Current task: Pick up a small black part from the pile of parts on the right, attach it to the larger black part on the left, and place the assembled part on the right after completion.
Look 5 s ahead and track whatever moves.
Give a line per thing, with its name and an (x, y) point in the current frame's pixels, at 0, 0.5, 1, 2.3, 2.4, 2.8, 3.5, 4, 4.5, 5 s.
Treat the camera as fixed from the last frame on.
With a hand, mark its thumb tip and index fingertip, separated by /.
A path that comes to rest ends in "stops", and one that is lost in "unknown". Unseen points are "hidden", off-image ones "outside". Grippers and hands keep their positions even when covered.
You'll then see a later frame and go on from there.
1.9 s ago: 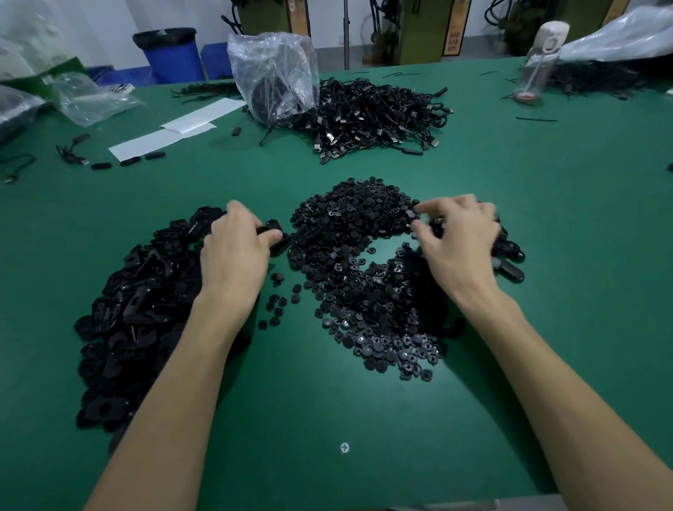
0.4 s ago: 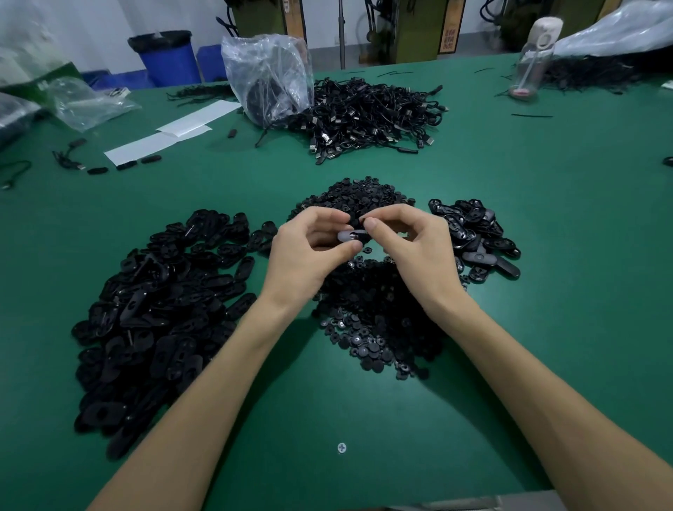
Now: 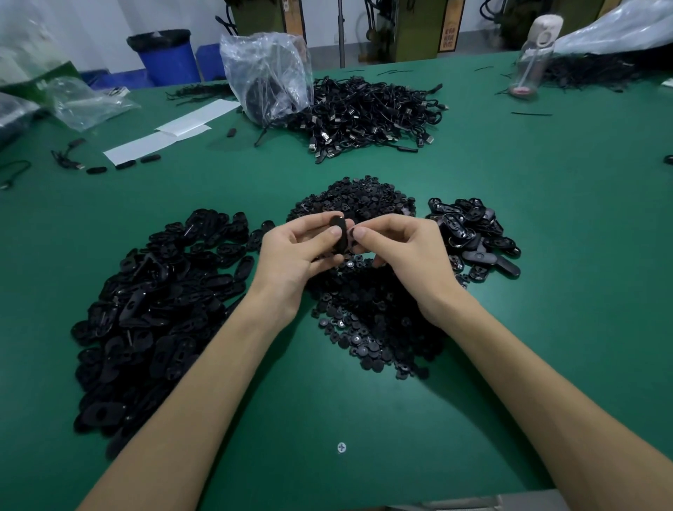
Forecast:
black oval plastic shell: (339, 234) (351, 230) (354, 231) (353, 231) (350, 233) (357, 231) (356, 236) (354, 238) (359, 236) hidden
small black round button: (352, 232) (366, 218) (364, 222) hidden hidden hidden hidden hidden hidden hidden
left hand: (340, 231)/(340, 218) (348, 245)/(347, 222) (352, 244)/(351, 226) (350, 241)/(348, 221) (345, 238)/(342, 222) (353, 241)/(353, 226) (353, 244)/(354, 235) (349, 248)/(355, 237) (354, 244)/(355, 230) (235, 248)/(241, 235)
right hand: (360, 232)/(355, 232) (373, 224)/(368, 212) (368, 227)/(369, 224) (366, 233)/(359, 227) (363, 239)/(350, 226) (368, 222)/(358, 209) (364, 230)/(360, 227) (358, 236)/(358, 232) (365, 229)/(363, 227) (464, 217)/(449, 210)

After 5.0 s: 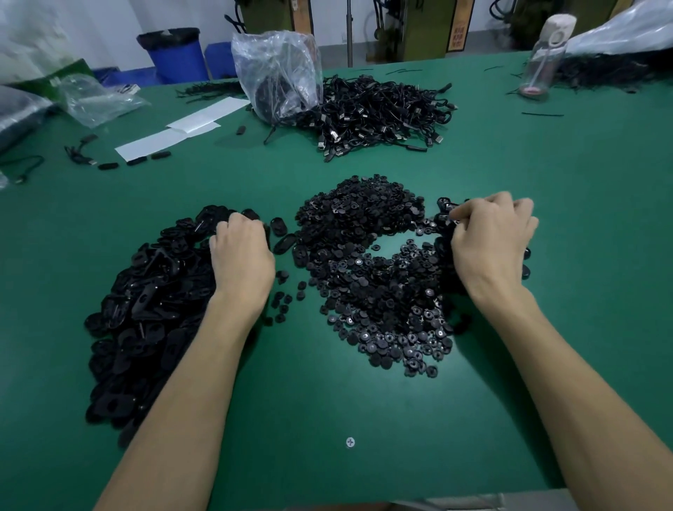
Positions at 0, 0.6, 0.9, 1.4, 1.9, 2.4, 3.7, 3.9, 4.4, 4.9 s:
black oval plastic shell: hidden hidden hidden (356, 229) (357, 227) (357, 226) (367, 223) stops
small black round button: hidden hidden hidden (375, 237) (375, 230) (374, 228) (382, 220) hidden hidden hidden
left hand: (244, 244)/(251, 232) (229, 240)/(230, 237) (235, 224)/(237, 226) (347, 228)/(347, 236) (343, 229)/(354, 230) (345, 224)/(353, 227) (358, 230)/(359, 229) (362, 233)/(361, 230) (365, 232)/(364, 228) (369, 233)/(367, 227)
right hand: (473, 216)/(458, 209) (348, 263)/(353, 248) (360, 254)/(359, 255) (381, 237)/(382, 240) (383, 235)/(378, 226) (377, 234)/(379, 226) (378, 225)/(389, 219) (377, 225)/(390, 220) (382, 221)/(391, 218) (387, 226)/(387, 224)

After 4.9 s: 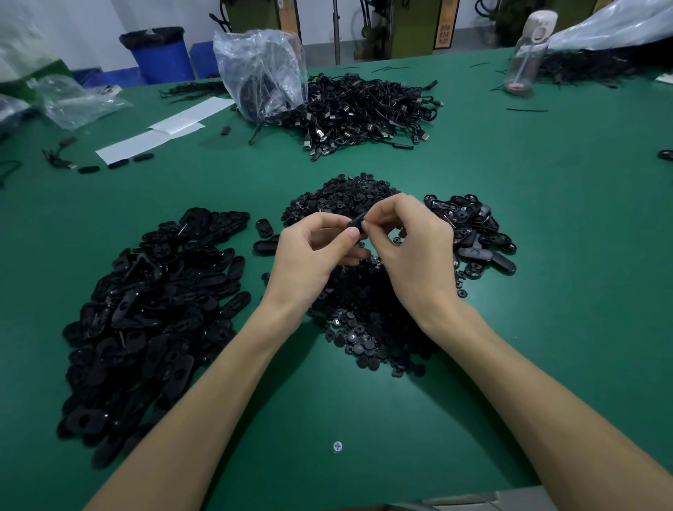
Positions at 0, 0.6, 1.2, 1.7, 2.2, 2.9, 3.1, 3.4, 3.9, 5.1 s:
black oval plastic shell: (356, 222) (343, 225) (346, 231) (353, 226) hidden hidden hidden hidden hidden hidden
black oval plastic shell: hidden hidden hidden hidden hidden hidden (261, 213) (350, 244) (340, 223) (347, 225)
small black round button: hidden hidden hidden hidden hidden hidden hidden (361, 238) (365, 226) (360, 214)
left hand: (354, 233)/(352, 227) (334, 227)/(343, 226) (344, 244)/(355, 244) (350, 235)/(355, 230) (240, 242)/(265, 202) (232, 214)/(229, 234) (242, 194)/(253, 210) (344, 235)/(342, 239) (343, 233)/(343, 231) (341, 235)/(340, 219)
right hand: (371, 226)/(371, 223) (362, 235)/(347, 198) (354, 232)/(354, 229) (363, 222)/(363, 217) (454, 194)/(451, 189) (352, 253)/(360, 244) (356, 253)/(363, 252) (363, 236)/(368, 241) (371, 223)/(370, 228) (370, 216)/(364, 217)

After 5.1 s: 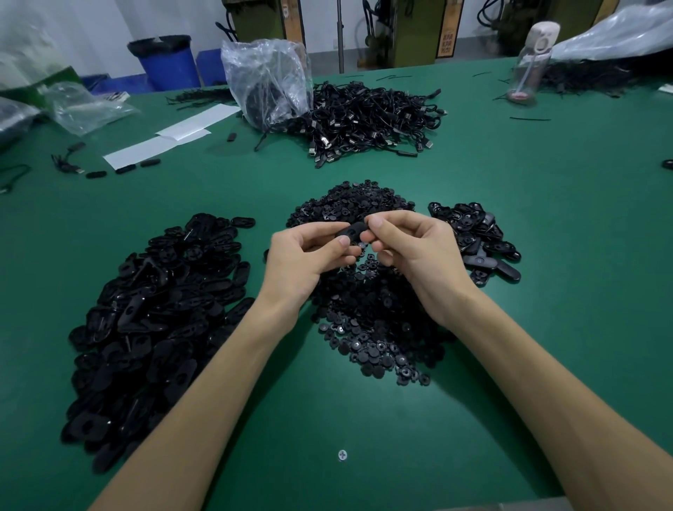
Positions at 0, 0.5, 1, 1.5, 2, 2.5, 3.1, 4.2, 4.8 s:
left hand: (347, 242)/(345, 226) (346, 242)/(346, 227) (355, 249)/(355, 231) (358, 248)/(357, 233) (355, 248)/(355, 233) (356, 248)/(358, 234) (352, 242)/(351, 232) (350, 251)/(356, 242) (314, 227)/(322, 211)
right hand: (375, 224)/(370, 224) (370, 224)/(365, 233) (365, 233)/(367, 242) (363, 236)/(368, 241) (364, 235)/(369, 241) (365, 235)/(368, 242) (368, 226)/(362, 216) (360, 237)/(361, 239) (392, 214)/(391, 212)

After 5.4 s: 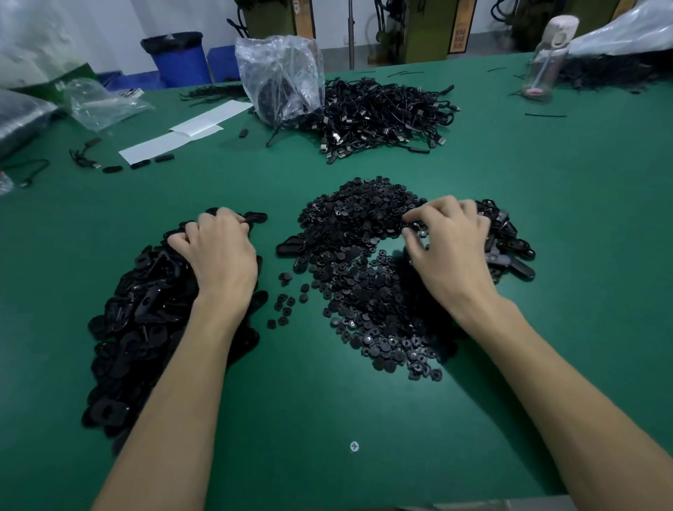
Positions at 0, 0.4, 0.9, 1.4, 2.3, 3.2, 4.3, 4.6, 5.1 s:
black oval plastic shell: hidden (343, 215) (350, 224) (354, 224) (371, 233) (371, 232) (359, 229) (363, 224) (362, 234)
small black round button: hidden hidden (383, 222) (369, 226) (382, 225) hidden hidden hidden hidden
left hand: (235, 222)/(232, 224) (346, 221)/(342, 214) (347, 232)/(351, 220) (350, 235)/(352, 214) (374, 248)/(371, 222) (375, 247)/(371, 221) (357, 239)/(356, 225) (359, 232)/(355, 220) (363, 245)/(365, 233)
right hand: (404, 227)/(408, 216) (366, 259)/(371, 257) (387, 225)/(387, 222) (379, 229)/(371, 225) (382, 227)/(384, 225) (385, 225)/(384, 229) (376, 240)/(363, 231) (391, 218)/(385, 195) (375, 233)/(371, 233)

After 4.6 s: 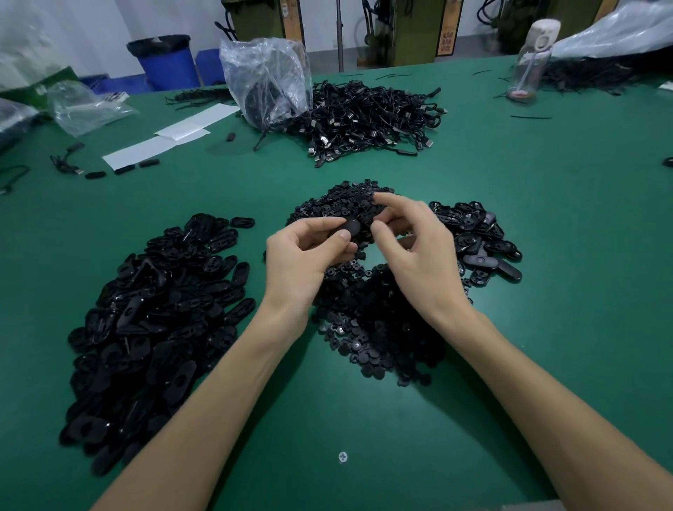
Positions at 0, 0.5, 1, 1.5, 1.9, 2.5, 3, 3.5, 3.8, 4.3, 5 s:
black oval plastic shell: (350, 229) (349, 239) (359, 235) (430, 206) hidden hidden hidden hidden hidden hidden hidden
black oval plastic shell: hidden hidden hidden hidden hidden (336, 240) (300, 229) (329, 251) (324, 247) (319, 242) (337, 235)
left hand: (345, 237)/(342, 225) (350, 250)/(352, 238) (355, 243)/(355, 229) (233, 238)/(233, 221) (206, 256)/(214, 249) (341, 245)/(346, 232) (291, 230)/(305, 221) (359, 248)/(357, 250) (354, 239)/(355, 246) (349, 231)/(353, 239) (336, 245)/(337, 222)
right hand: (377, 223)/(372, 199) (362, 238)/(358, 238) (368, 229)/(365, 230) (445, 198)/(441, 196) (410, 224)/(410, 211) (349, 266)/(350, 261) (364, 246)/(360, 242) (361, 240)/(361, 231) (364, 237)/(363, 227) (362, 240)/(355, 231) (365, 236)/(365, 229)

